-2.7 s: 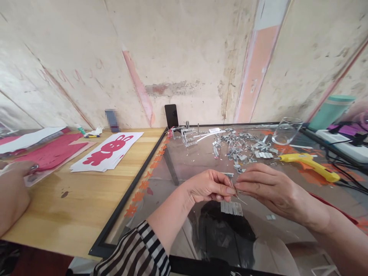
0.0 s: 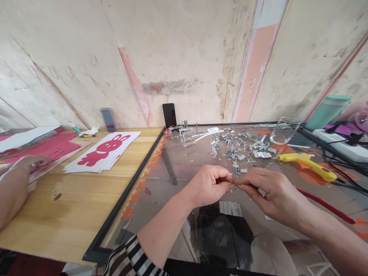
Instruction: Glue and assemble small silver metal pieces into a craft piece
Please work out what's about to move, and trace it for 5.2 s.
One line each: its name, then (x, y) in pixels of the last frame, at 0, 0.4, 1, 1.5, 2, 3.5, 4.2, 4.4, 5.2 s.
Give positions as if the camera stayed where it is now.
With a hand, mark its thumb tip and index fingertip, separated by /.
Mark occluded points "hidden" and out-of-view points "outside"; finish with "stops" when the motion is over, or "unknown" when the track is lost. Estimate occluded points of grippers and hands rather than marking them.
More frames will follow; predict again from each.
thin silver metal strip piece: (233, 182) (240, 190) (236, 186) (237, 186) (235, 183) (238, 175) (233, 173) (233, 174) (235, 176)
left hand: (236, 187)/(232, 192) (238, 192)/(237, 197) (242, 187)/(232, 189) (245, 190)/(233, 190) (238, 188)/(233, 190) (243, 178)/(240, 177) (236, 171)/(230, 173) (235, 170)/(228, 174) (238, 175)/(228, 181)
right hand: (243, 185)/(239, 190) (243, 190)/(245, 196) (250, 184)/(236, 182) (248, 185)/(239, 186) (241, 182)/(241, 189) (238, 167)/(242, 173) (240, 166)/(236, 171) (241, 169)/(239, 167) (245, 173)/(238, 173)

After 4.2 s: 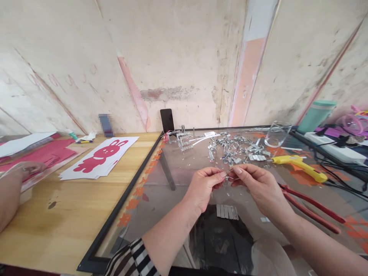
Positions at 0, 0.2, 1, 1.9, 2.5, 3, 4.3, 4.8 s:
thin silver metal strip piece: (228, 176) (228, 177) (230, 179) (228, 180) (230, 180) (231, 182) (233, 184) (235, 185)
left hand: (230, 174)/(226, 177) (229, 173)/(224, 177) (233, 178)/(224, 184) (232, 181)/(227, 183) (233, 180)/(228, 183) (235, 183)/(226, 187) (237, 183)/(228, 188) (239, 184)/(230, 189)
right hand: (234, 169)/(231, 174) (235, 172)/(234, 170) (240, 176)/(233, 175) (233, 178)/(231, 181) (233, 176)/(233, 182) (233, 179)/(234, 185) (238, 181)/(236, 186) (238, 182)/(238, 189)

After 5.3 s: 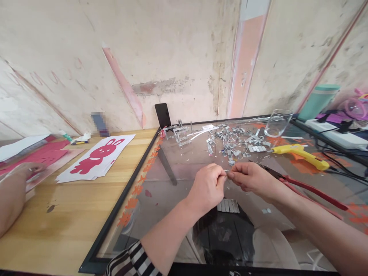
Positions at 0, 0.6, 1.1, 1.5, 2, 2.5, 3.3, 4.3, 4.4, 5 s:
left hand: (226, 177)/(227, 183) (232, 178)/(226, 182) (233, 178)/(227, 183) (224, 175)/(226, 182) (230, 172)/(223, 178) (236, 177)/(225, 181) (225, 177)/(228, 185) (228, 166)/(226, 166) (227, 165)/(225, 166) (236, 174)/(231, 179)
right hand: (226, 174)/(235, 182) (238, 177)/(225, 174) (237, 178)/(230, 181) (230, 173)/(235, 183) (239, 172)/(229, 167) (240, 178)/(230, 177) (230, 173)/(238, 182) (232, 165)/(233, 172) (230, 165)/(231, 173) (232, 166)/(233, 170)

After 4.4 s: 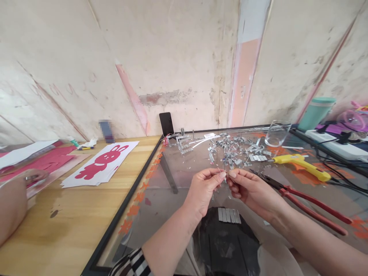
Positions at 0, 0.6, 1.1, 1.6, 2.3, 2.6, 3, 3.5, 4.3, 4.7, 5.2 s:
thin silver metal strip piece: (226, 176) (232, 184) (231, 184) (230, 181) (231, 181) (230, 179) (231, 182) (233, 192) (230, 193) stops
left hand: (228, 174)/(226, 174) (236, 182)/(232, 187) (235, 182)/(231, 185) (232, 180)/(228, 182) (233, 180)/(229, 184) (232, 179)/(228, 183) (235, 182)/(228, 187) (236, 194)/(229, 195) (232, 194)/(230, 193) (231, 197)/(229, 195) (230, 193)/(228, 193)
right hand: (231, 174)/(232, 181) (232, 174)/(234, 178) (232, 174)/(234, 179) (232, 173)/(233, 177) (232, 173)/(234, 179) (232, 173)/(235, 179) (238, 182)/(236, 185) (240, 191)/(233, 193) (239, 190)/(232, 192) (239, 190)/(232, 193) (236, 188)/(237, 195)

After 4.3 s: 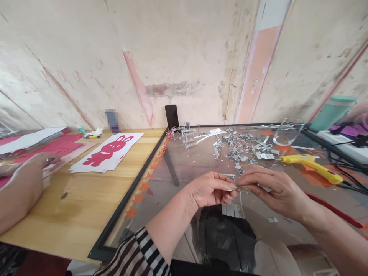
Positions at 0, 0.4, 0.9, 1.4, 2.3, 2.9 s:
thin silver metal strip piece: (237, 188) (237, 189) (236, 187) (238, 188) (239, 186) (236, 178)
left hand: (240, 189)/(237, 188) (239, 191)/(235, 190) (238, 188)/(234, 188) (241, 194)/(237, 191) (247, 194)/(240, 193) (238, 184)/(238, 188)
right hand: (247, 186)/(239, 187) (246, 186)/(239, 188) (243, 184)/(243, 191) (242, 183)/(246, 192) (242, 184)/(252, 194) (239, 178)/(250, 187)

